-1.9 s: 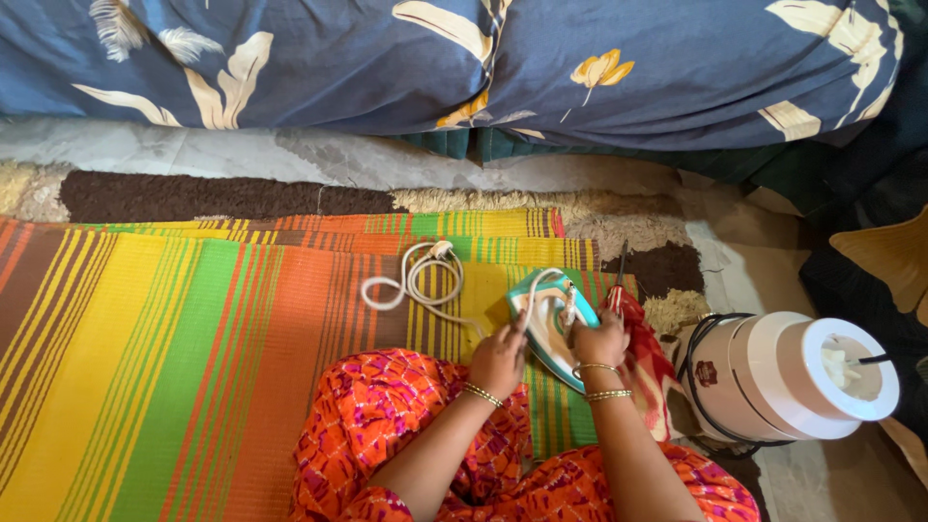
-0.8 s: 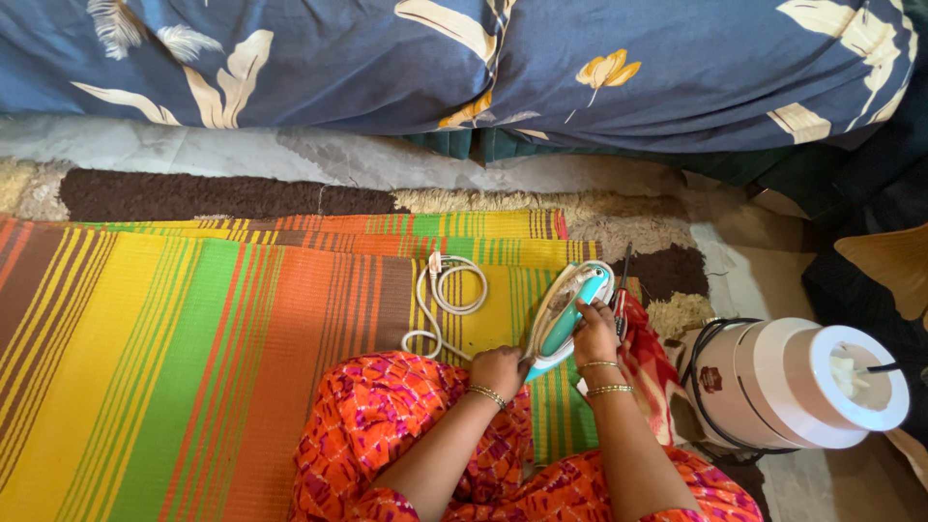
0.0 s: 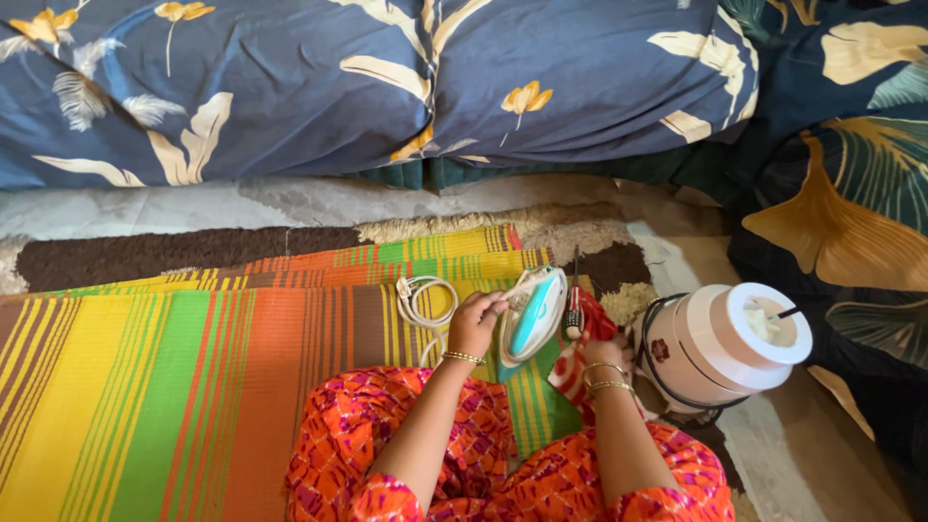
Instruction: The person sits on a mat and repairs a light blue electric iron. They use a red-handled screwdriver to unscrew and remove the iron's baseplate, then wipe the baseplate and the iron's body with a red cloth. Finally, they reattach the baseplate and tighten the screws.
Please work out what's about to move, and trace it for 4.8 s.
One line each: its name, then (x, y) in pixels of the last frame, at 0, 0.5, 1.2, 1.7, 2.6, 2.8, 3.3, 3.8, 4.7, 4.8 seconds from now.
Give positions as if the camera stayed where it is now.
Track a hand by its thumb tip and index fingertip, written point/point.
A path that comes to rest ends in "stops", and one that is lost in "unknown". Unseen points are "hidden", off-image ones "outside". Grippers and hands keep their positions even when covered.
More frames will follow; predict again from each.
red patterned cloth: (583, 355) (574, 360) (610, 335) (557, 379) (530, 380) (530, 400) (548, 388) (520, 343) (508, 370) (500, 369)
iron's white power cord with plug: (432, 312) (415, 314) (413, 358) (409, 409) (507, 449) (484, 449) (470, 404) (471, 397) (475, 448) (476, 455)
left hand: (502, 306)/(500, 297) (369, 302)/(376, 299) (368, 323)/(383, 326) (366, 368)/(388, 364) (515, 416)/(525, 415) (489, 346)/(493, 335) (479, 342)/(484, 345) (513, 407)/(519, 396) (508, 301)/(514, 308) (504, 295)/(513, 304)
right hand: (587, 334)/(622, 335) (604, 333)/(606, 331) (666, 313)/(659, 317) (562, 339)/(544, 338) (556, 345)/(541, 349) (519, 370)/(514, 363) (583, 356)/(569, 341) (541, 304)/(524, 304) (499, 364)/(492, 365) (485, 380)/(481, 381)

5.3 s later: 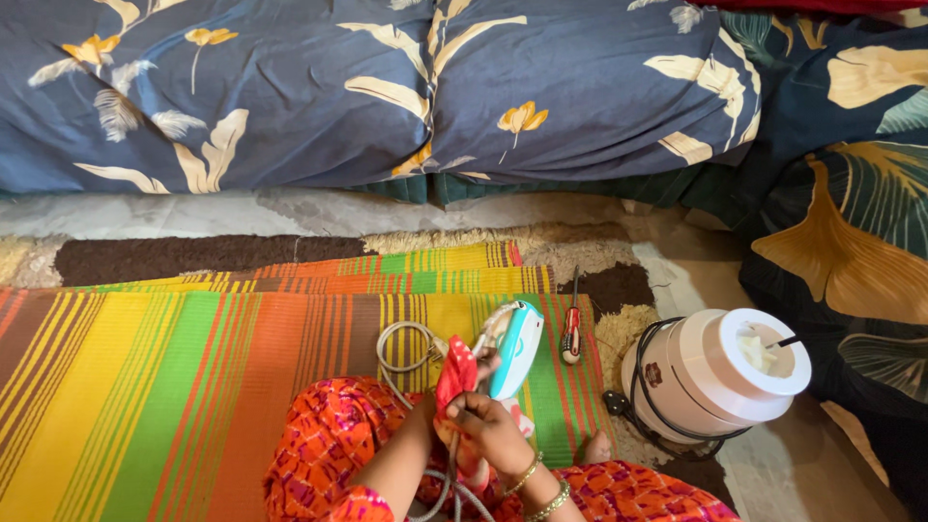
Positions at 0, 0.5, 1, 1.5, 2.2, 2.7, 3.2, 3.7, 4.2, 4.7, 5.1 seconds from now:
light blue and white electric iron: (513, 345) (499, 291) (473, 294) stops
red patterned cloth: (460, 391) (487, 382) (481, 376) (461, 401) (547, 401) (537, 396) (540, 390) (564, 376) (576, 376) stops
iron's white power cord with plug: (451, 471) (457, 454) (463, 456) (453, 463) (503, 408) (525, 393) (502, 419) (465, 365) (458, 386) (460, 424) (431, 360)
left hand: (494, 361)/(498, 354) (496, 330)/(484, 311) (463, 357)/(476, 359) (439, 342)/(445, 338) (433, 332)/(443, 335) (506, 399)/(503, 397) (488, 432)/(491, 421) (413, 366)/(409, 367) (380, 380)/(381, 381) (435, 450)/(427, 450) (394, 359)/(393, 358)
right hand: (453, 411)/(448, 415) (492, 379)/(486, 378) (477, 368)/(471, 368) (451, 424)/(451, 430) (560, 378)/(551, 384) (565, 353)/(547, 353) (566, 350)/(531, 359) (610, 344)/(588, 340) (629, 349)/(616, 340) (622, 348)/(584, 341) (622, 353)/(606, 337)

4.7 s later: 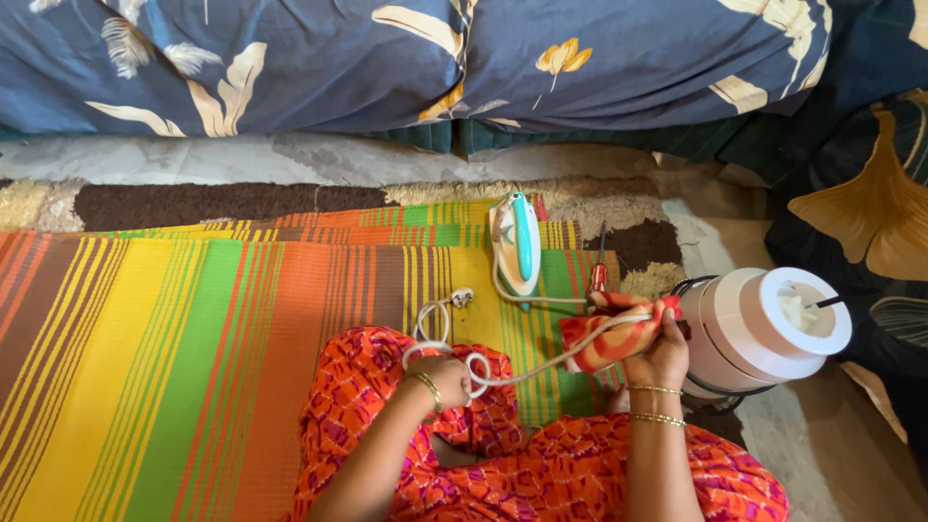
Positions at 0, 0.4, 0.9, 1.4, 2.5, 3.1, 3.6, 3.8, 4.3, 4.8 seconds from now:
red patterned cloth: (615, 336) (607, 333) (581, 334) (590, 335) (488, 394) (608, 406) (669, 349) (603, 349) (580, 378) (647, 371)
iron's white power cord with plug: (493, 378) (463, 315) (440, 319) (435, 331) (453, 313) (418, 284) (495, 317) (515, 315) (455, 316) (449, 305)
left hand: (467, 402)/(458, 403) (425, 312)/(424, 311) (429, 299)/(434, 293) (351, 309)/(338, 330) (457, 287)/(464, 290) (298, 200)/(322, 197) (395, 251)/(374, 252) (506, 300)/(510, 292) (536, 358)/(523, 349) (330, 287)/(337, 280)
right hand: (666, 309)/(626, 301) (664, 314)/(648, 297) (625, 302)/(595, 295) (639, 298)/(621, 295) (508, 420)/(505, 424) (656, 426)/(655, 423) (723, 323)/(713, 317) (618, 333)/(612, 333) (585, 369)/(578, 369) (671, 376)/(662, 377)

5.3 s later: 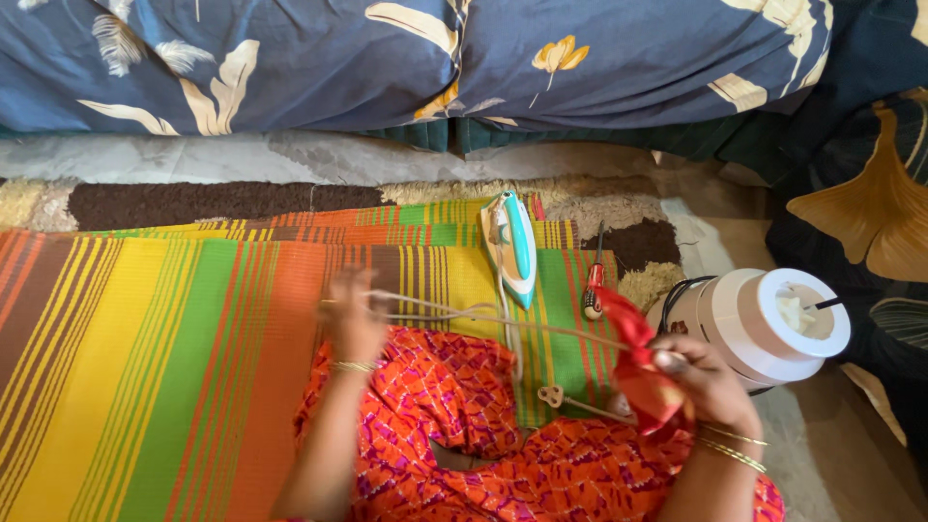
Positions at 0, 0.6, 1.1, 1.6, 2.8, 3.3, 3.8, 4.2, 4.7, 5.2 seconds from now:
red patterned cloth: (645, 370) (590, 363) (621, 355) (552, 324) (581, 342) (626, 388) (604, 372) stops
iron's white power cord with plug: (457, 312) (485, 340) (481, 302) (453, 321) (471, 330) (491, 316) (498, 323) (503, 328) (524, 313) (519, 321)
left hand: (381, 292)/(372, 273) (470, 341)/(475, 344) (398, 286)/(402, 273) (523, 374)/(511, 340) (517, 359)/(515, 353) (485, 322)/(488, 319) (529, 376)/(519, 349) (492, 345)/(489, 346) (474, 313)/(468, 309) (496, 335)/(499, 334)
right hand: (659, 358)/(649, 357) (600, 376)/(594, 375) (614, 342)/(606, 350) (549, 335)/(554, 314) (613, 309)/(613, 309) (647, 350)/(647, 346) (546, 378)/(548, 365) (562, 359)/(576, 332) (628, 317)/(628, 326) (598, 319)/(610, 308)

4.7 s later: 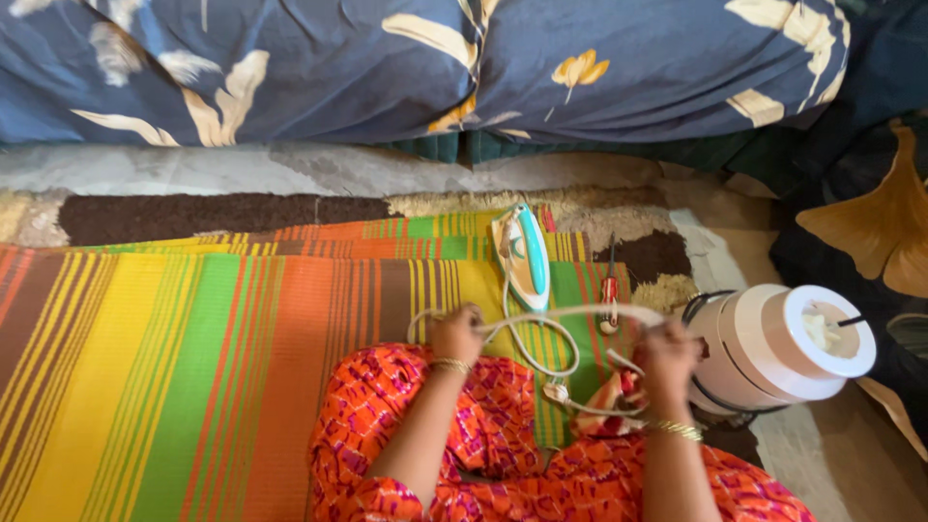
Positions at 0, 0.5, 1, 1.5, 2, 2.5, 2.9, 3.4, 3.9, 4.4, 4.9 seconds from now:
light blue and white electric iron: (522, 257) (522, 257) (522, 257) (522, 257) (522, 257) (526, 248) (530, 271) (509, 322) (509, 318) (505, 315) (490, 300)
iron's white power cord with plug: (536, 322) (533, 331) (554, 331) (637, 311) (632, 280) (605, 308) (592, 311) (583, 333) (570, 329) (583, 333) (573, 347)
left hand: (485, 322)/(479, 319) (508, 345)/(510, 343) (516, 347)/(514, 341) (507, 350)/(510, 338) (517, 324)/(520, 308) (543, 274)/(515, 239) (519, 299)/(506, 260) (488, 346)/(486, 306) (483, 341)/(487, 302) (472, 324)/(488, 302) (471, 272)/(480, 268)
right hand: (643, 327)/(643, 336) (615, 329)/(627, 319) (587, 345)/(591, 340) (753, 323)/(734, 321) (722, 330)/(722, 317) (650, 314)/(693, 304) (634, 318)/(646, 307) (517, 354)/(520, 337) (564, 331)/(553, 332) (679, 335)/(658, 335) (613, 333)/(603, 346)

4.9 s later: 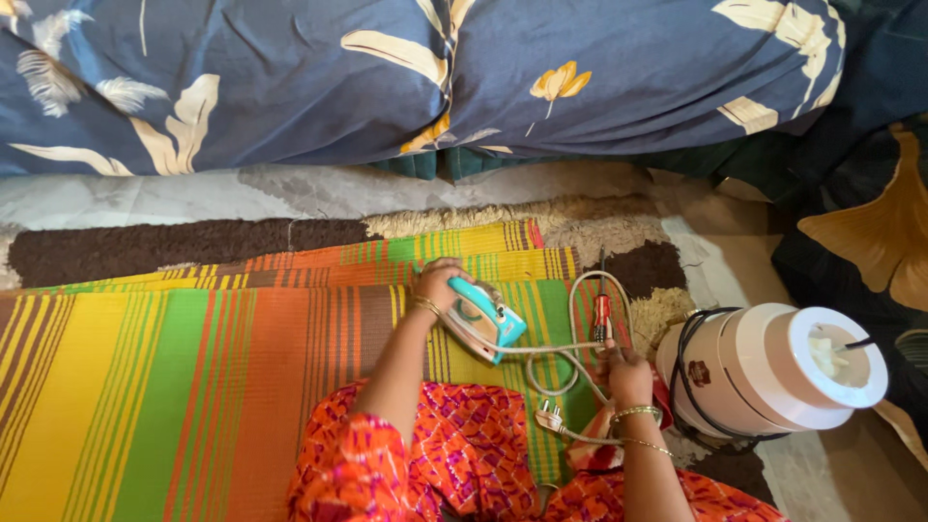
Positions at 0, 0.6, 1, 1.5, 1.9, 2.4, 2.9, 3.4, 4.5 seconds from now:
light blue and white electric iron: (478, 315) (467, 300) (490, 316) (502, 341) (504, 336) (512, 331) (499, 336) (500, 333) (477, 337)
iron's white power cord with plug: (568, 357) (557, 351) (556, 351) (547, 352) (547, 353) (548, 355) (543, 370) (536, 370) (544, 396)
left hand: (458, 282)/(468, 277) (491, 278)/(477, 285) (503, 311)/(495, 312) (484, 324)/(484, 329) (476, 334)/(473, 333) (516, 329)/(500, 296) (485, 333)/(515, 313) (491, 332)/(505, 311) (533, 379)/(518, 366)
right hand: (610, 341)/(600, 355) (598, 333)/(592, 347) (576, 334)/(576, 349) (540, 361)/(551, 371) (551, 349)/(562, 354) (550, 340)/(560, 348) (544, 339)/(553, 345) (538, 350)/(546, 361) (530, 352)/(542, 357)

